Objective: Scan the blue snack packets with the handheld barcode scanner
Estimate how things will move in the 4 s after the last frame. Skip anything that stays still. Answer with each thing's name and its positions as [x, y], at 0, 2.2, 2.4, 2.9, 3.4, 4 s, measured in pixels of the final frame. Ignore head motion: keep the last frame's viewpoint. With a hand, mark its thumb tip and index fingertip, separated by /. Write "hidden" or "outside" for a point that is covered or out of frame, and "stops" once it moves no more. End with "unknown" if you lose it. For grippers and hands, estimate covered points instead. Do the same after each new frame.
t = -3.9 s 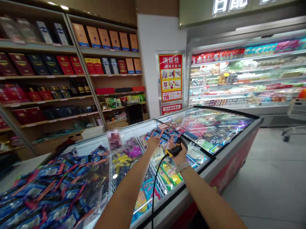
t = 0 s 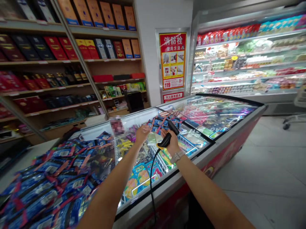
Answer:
black handheld barcode scanner: [168, 136] [130, 145] [130, 146] [145, 139] [159, 136] [155, 136]
blue snack packet: hidden [116, 145] [116, 144] [127, 140] hidden hidden
left hand: [150, 130]/[149, 127] [115, 144]/[115, 148] [115, 145]/[115, 148] [126, 139]/[125, 141] unknown
right hand: [166, 129]/[167, 130] [128, 151]/[135, 152] [128, 152]/[135, 154] [143, 132]/[143, 134] [160, 130]/[158, 130] [156, 129]/[155, 130]

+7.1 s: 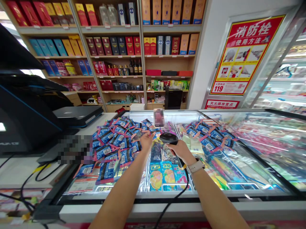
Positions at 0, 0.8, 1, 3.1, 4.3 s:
black handheld barcode scanner: [169, 139] [189, 140] [193, 140] hidden [216, 149]
blue snack packet: hidden [171, 132] [184, 129] hidden hidden
blue snack packet: hidden hidden hidden [158, 139] [193, 126]
right hand: [167, 145]/[172, 154] [192, 132]/[190, 135] [197, 134]/[196, 135] unknown

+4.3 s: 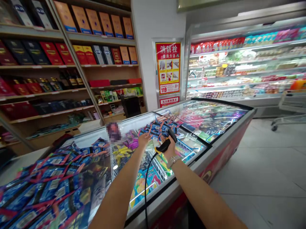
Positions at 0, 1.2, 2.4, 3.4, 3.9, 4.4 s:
black handheld barcode scanner: [167, 142] [156, 147] [95, 178] [126, 160] [171, 141] [173, 136]
blue snack packet: hidden hidden [70, 174] [114, 156] [153, 136] [157, 127]
left hand: [153, 134]/[150, 134] [131, 137]/[132, 135] [75, 173]/[74, 175] [111, 154]/[112, 159] [157, 135]/[153, 139] [160, 130]/[159, 129]
right hand: [169, 135]/[167, 138] [156, 138]/[155, 141] [88, 167]/[90, 165] [123, 165]/[129, 168] [169, 133]/[170, 134] [172, 129]/[173, 129]

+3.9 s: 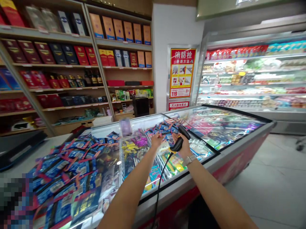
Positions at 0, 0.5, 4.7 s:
black handheld barcode scanner: [179, 142] [181, 138] [174, 136]
blue snack packet: [162, 135] [166, 128] hidden
left hand: [166, 134]/[162, 138] [169, 131]/[168, 129] unknown
right hand: [178, 133]/[178, 135] [181, 131]/[181, 131] [175, 130]/[173, 129]

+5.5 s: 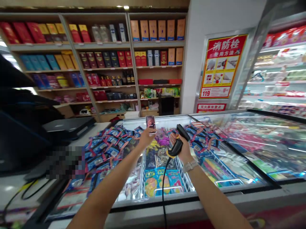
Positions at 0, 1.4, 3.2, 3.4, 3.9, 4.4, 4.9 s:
black handheld barcode scanner: [178, 144] [135, 160] [185, 145] [183, 144] [183, 144] [138, 157] [128, 167]
blue snack packet: hidden [126, 147] [174, 132] hidden hidden hidden hidden
left hand: [155, 134]/[158, 131] [129, 152]/[128, 149] [173, 136]/[173, 134] [174, 133]/[174, 132] [168, 132]/[170, 130] [125, 149]/[126, 145] [119, 160]/[120, 154]
right hand: [177, 136]/[178, 136] [132, 151]/[133, 154] [188, 140]/[185, 139] [186, 139]/[184, 138] [186, 139]/[184, 138] [137, 148]/[137, 149] [124, 155]/[125, 159]

